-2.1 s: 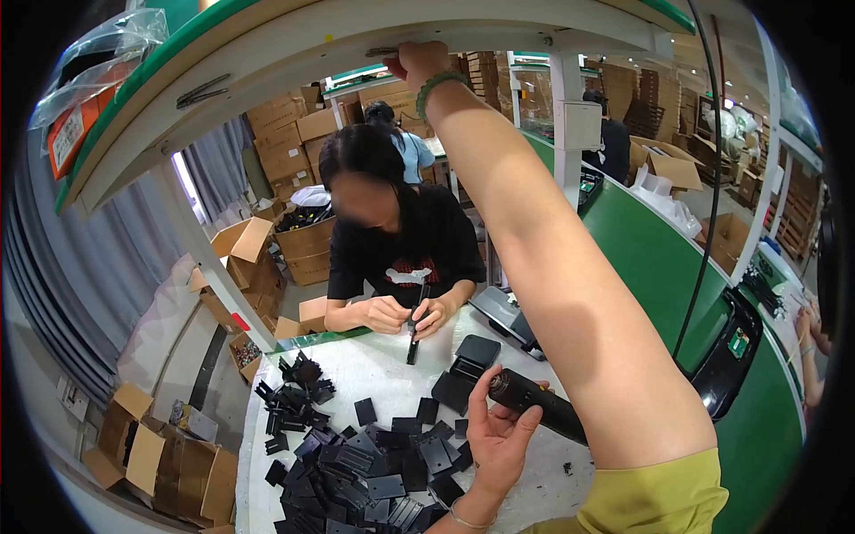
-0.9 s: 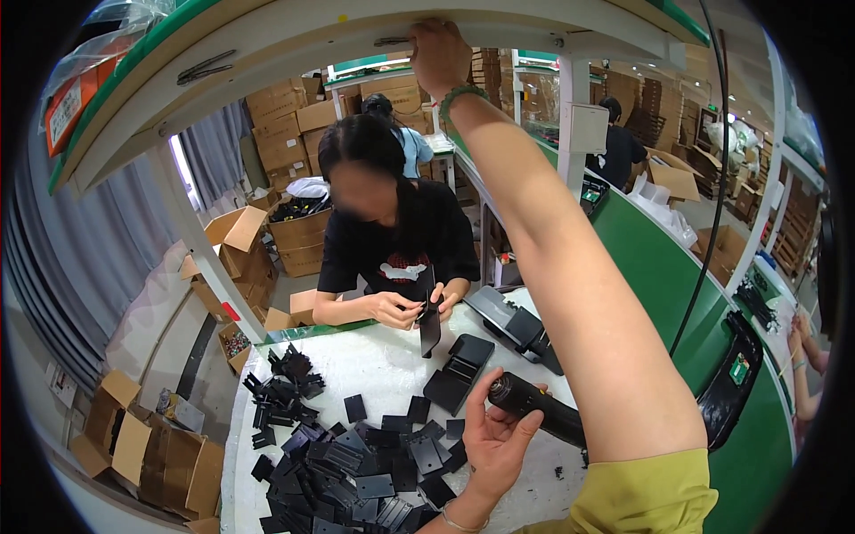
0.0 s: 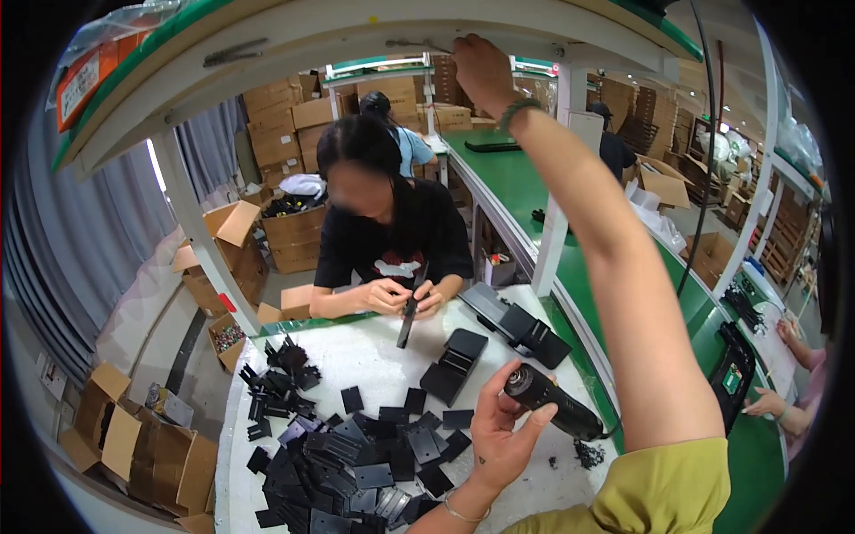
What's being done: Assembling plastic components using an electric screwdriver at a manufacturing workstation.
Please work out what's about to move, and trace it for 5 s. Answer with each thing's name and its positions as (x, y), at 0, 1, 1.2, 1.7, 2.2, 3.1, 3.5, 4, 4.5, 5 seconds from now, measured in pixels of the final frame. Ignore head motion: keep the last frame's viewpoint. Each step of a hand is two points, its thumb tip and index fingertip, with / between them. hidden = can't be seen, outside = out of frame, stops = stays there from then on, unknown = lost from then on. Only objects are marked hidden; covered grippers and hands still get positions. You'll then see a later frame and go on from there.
black electric screwdriver: (552, 402) (573, 414) (574, 414) (579, 412) (582, 424) (694, 406) (684, 433) (612, 425) (643, 459) (618, 516)
metal screwdriver bit: (438, 48) (584, 430) (583, 424) (580, 413) (538, 380) (618, 435) (613, 470) (547, 476) (570, 497) (543, 527)
black plastic base with metal pins: (454, 364) (454, 364) (454, 364) (454, 364) (454, 364) (454, 364) (444, 344) outside (525, 527) (525, 527)
left hand: (552, 408)/(517, 361) (586, 425)/(557, 371) (587, 424)/(566, 377) (593, 423)/(566, 373) (591, 419)/(540, 359) (587, 471)/(587, 442) (453, 363)/(431, 326) outside/(509, 529) (528, 484)/(534, 474) (537, 512)/(543, 494)
right hand: (455, 56)/(457, 54) (606, 402)/(604, 383) (583, 407)/(597, 395) (588, 381)/(595, 369) (589, 389)/(558, 364) (739, 372)/(729, 355) (727, 417)/(733, 375) (601, 414)/(601, 396) (657, 445)/(657, 416) (638, 532)/(657, 503)

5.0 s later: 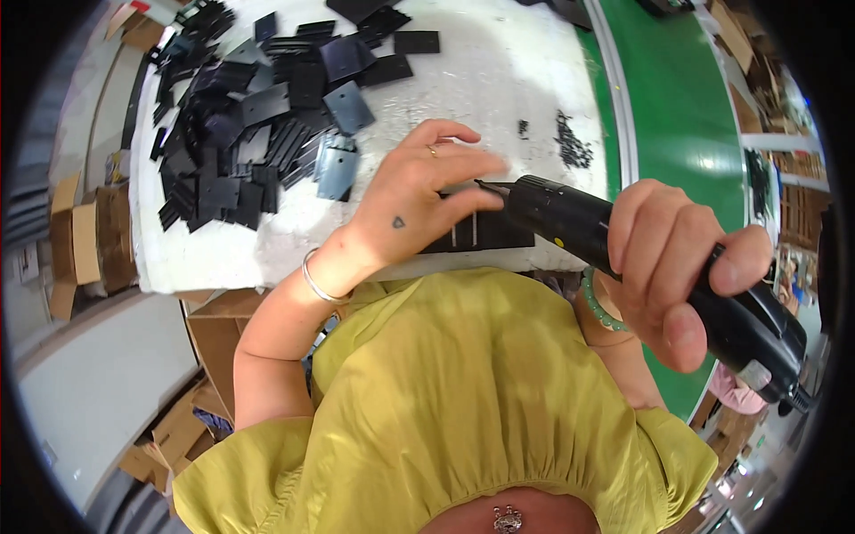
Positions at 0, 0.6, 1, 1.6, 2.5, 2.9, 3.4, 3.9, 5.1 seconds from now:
black electric screwdriver: (648, 260) (655, 236) (675, 242) (666, 241) (650, 248) (616, 263) (572, 254) (563, 244) (684, 211)
metal screwdriver bit: (492, 188) (507, 184) (536, 196) (541, 203) (528, 216) (481, 230) hidden hidden (550, 165)
black plastic base with metal pins: (468, 227) (468, 227) (468, 227) (468, 227) (473, 224) (470, 221) (471, 224) (476, 223) (474, 205)
small black cover plate: (337, 171) (338, 164) (339, 173) (358, 167) (460, 224) (461, 218) (459, 216) (463, 214) hidden
left hand: (486, 200)/(502, 171) (330, 162)/(324, 128) (341, 171)/(327, 137) (337, 161)/(332, 140) (458, 206)/(452, 171) (471, 229)/(460, 191) (475, 225)/(464, 188) (477, 222)/(470, 188) (515, 171)/(512, 161)
right hand: (670, 330)/(735, 285) (699, 278)/(739, 222) (714, 283)/(754, 235) (714, 280)/(752, 232) (704, 292)/(739, 237) (625, 283)/(663, 208) (526, 262)/(557, 192) (497, 239)/(535, 187) (726, 246)/(757, 197)

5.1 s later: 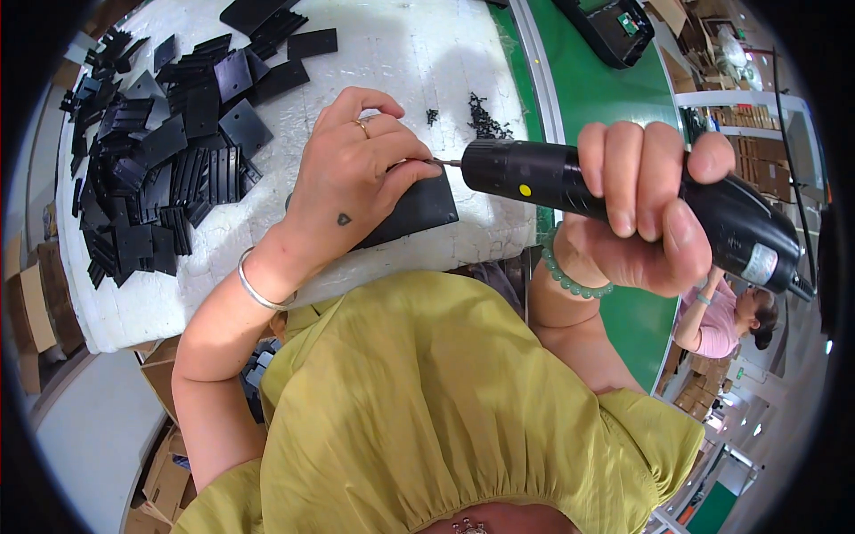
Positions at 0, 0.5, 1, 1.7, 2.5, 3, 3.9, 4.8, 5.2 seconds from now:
black electric screwdriver: (621, 194) (553, 267) (477, 322) (478, 293) (565, 174) (444, 167) (622, 201) (579, 85) (601, 105)
metal screwdriver bit: (448, 163) (383, 230) hidden hidden hidden hidden hidden hidden (456, 101)
black plastic base with metal pins: (397, 211) (397, 211) (379, 208) (373, 203) (421, 167) (76, 222) (81, 298) stops
black plastic base with metal pins: (256, 11) (256, 11) (256, 11) (256, 11) (256, 11) (256, 11) outside (373, 215) (373, 215)
small black cover plate: hidden (370, 214) (368, 212) (369, 203) (420, 182) (76, 222) (81, 298) stops
left hand: (424, 168)/(419, 158) (370, 179)/(359, 116) (380, 216)/(358, 178) (374, 202)/(358, 165) (185, 169)/(281, 189) (113, 272)/(106, 260) outside (394, 154)/(395, 113) (429, 119)/(430, 101)
right hand: (678, 228)/(714, 169) (572, 328)/(634, 261) (445, 349)/(491, 294) (439, 318)/(489, 251) (455, 241)/(474, 151) (384, 182)/(387, 89) (592, 181)/(621, 130) (547, 59)/(568, 33) (585, 79)/(609, 48)

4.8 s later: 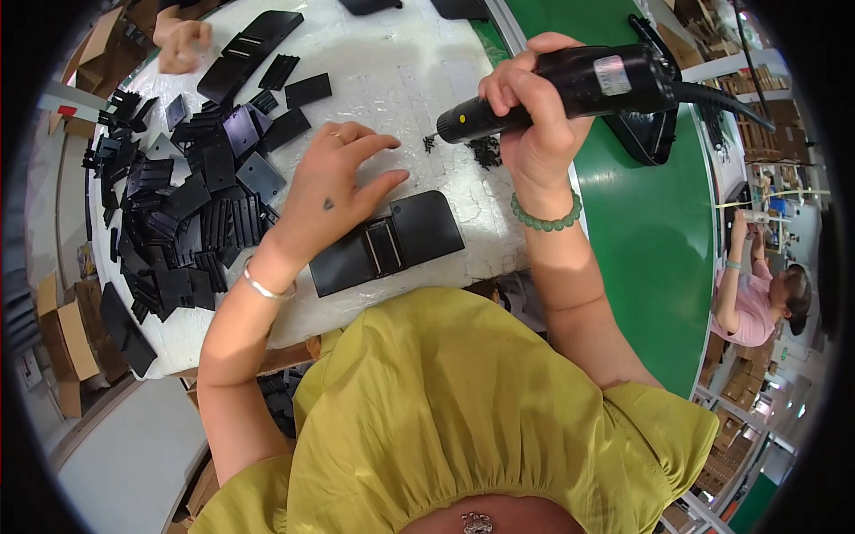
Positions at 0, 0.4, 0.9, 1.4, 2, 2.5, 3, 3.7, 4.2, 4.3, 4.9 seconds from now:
black electric screwdriver: (554, 93) (575, 112) (610, 164) (579, 197) (565, 233) (566, 225) (515, 267) (400, 278) (456, 244) (477, 195) (542, 247)
metal screwdriver bit: hidden (433, 137) (431, 154) (394, 193) (416, 221) (430, 219) (375, 261) hidden hidden hidden hidden
black plastic base with metal pins: (386, 244) (386, 244) (386, 244) (386, 244) (386, 242) (392, 240) (389, 241) (400, 245) (398, 242) (396, 245) (409, 245)
small black cover plate: (261, 176) (261, 176) (261, 176) (309, 203) (378, 241) (384, 244) (382, 242) (390, 243) (383, 236) (383, 239) (398, 240)
left hand: (398, 186)/(393, 146) (427, 147)/(425, 130) (425, 162)/(413, 148) (332, 178)/(318, 130) (374, 234)/(376, 202) (386, 245)/(384, 215) (385, 239)/(364, 187) (396, 241)/(385, 213) (397, 244)/(387, 212) (396, 243)/(385, 213) (403, 245)/(396, 213)
right hand: (517, 74)/(534, 42) (554, 89)/(574, 49) (633, 163)/(667, 89) (595, 208)/(638, 118) (642, 251)/(680, 185) (642, 242)/(676, 180) (550, 280)/(558, 207) (362, 289)/(367, 224) (373, 257)/(380, 208) (404, 215)/(409, 156) (512, 285)/(553, 207)

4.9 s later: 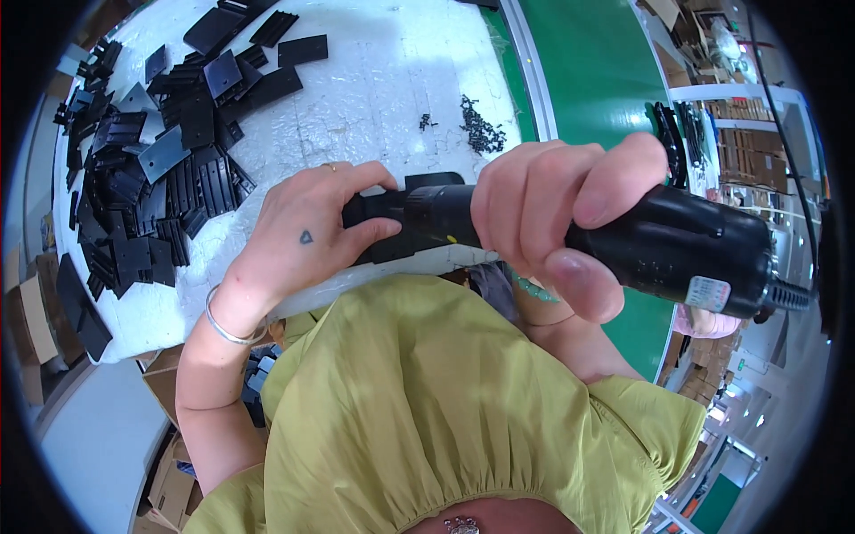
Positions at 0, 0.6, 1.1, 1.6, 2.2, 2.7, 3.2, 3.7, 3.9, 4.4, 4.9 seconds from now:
black electric screwdriver: (588, 234) (580, 95) (607, 131) (625, 241) (506, 319) (466, 348) (440, 334) (494, 173) (480, 125) (563, 162) (422, 160)
metal screwdriver bit: hidden (437, 124) (448, 136) (446, 188) (354, 278) (367, 274) (377, 272) (384, 270) (380, 274) (370, 285) (361, 294)
black plastic base with metal pins: (394, 224) (374, 217) (376, 220) (376, 220) (377, 213) (378, 213) (376, 211) (397, 111) (357, 124) (424, 150) (76, 325)
small black cover plate: (383, 218) (364, 217) (376, 226) (373, 221) (369, 216) (374, 215) (374, 213) (380, 138) (353, 133) (422, 169) (80, 328)
left hand: (389, 223)/(385, 188) (363, 213)/(354, 166) (402, 162)/(405, 130) (419, 183)/(420, 170) (365, 219)/(351, 180) (375, 220)/(355, 183) (374, 218)/(356, 182) (372, 155)/(339, 89) (291, 135)/(341, 96) (228, 254)/(232, 194) (87, 341)/(93, 333)
right hand: (548, 271)/(604, 194) (552, 70)/(566, 35) (626, 115)/(643, 69) (652, 308)/(726, 260) (488, 354)/(539, 291) (408, 363)/(442, 333) (409, 361)/(452, 314) (449, 164)/(489, 85) (388, 167)/(408, 85) (495, 212)/(487, 86) (392, 142)/(376, 77)

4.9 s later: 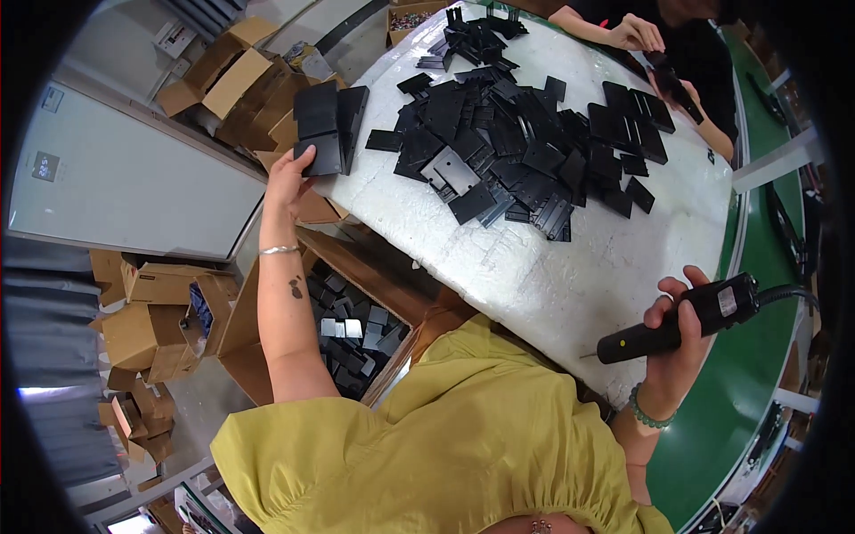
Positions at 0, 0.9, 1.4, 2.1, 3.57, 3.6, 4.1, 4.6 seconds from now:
black electric screwdriver: (679, 320) (722, 378) (739, 376) (740, 347) (742, 393) (738, 395) (715, 386) (717, 384)
metal screwdriver bit: (588, 355) (663, 365) (675, 340) (687, 310) (702, 336) (698, 337) (670, 338) (669, 337)
black plastic base with metal pins: (628, 133) (628, 133) (656, 159) (600, 321) stops
small black cover plate: (640, 195) (640, 195) (640, 195) (640, 195) (661, 229) (656, 246) (599, 316) (597, 319)
left hand: (309, 146)/(317, 150) (606, 150)/(610, 109) (626, 172)/(650, 131) (629, 305)/(652, 287) (651, 217)/(658, 208) (645, 232)/(652, 222) (593, 311)/(608, 299) (595, 325)/(603, 290)
right hand: (685, 303)/(687, 265) (711, 365)/(725, 333) (746, 360)/(762, 346) (745, 329)/(757, 317) (750, 409)/(784, 379) (748, 410)/(782, 379) (736, 413)/(767, 373) (732, 415)/(765, 380)

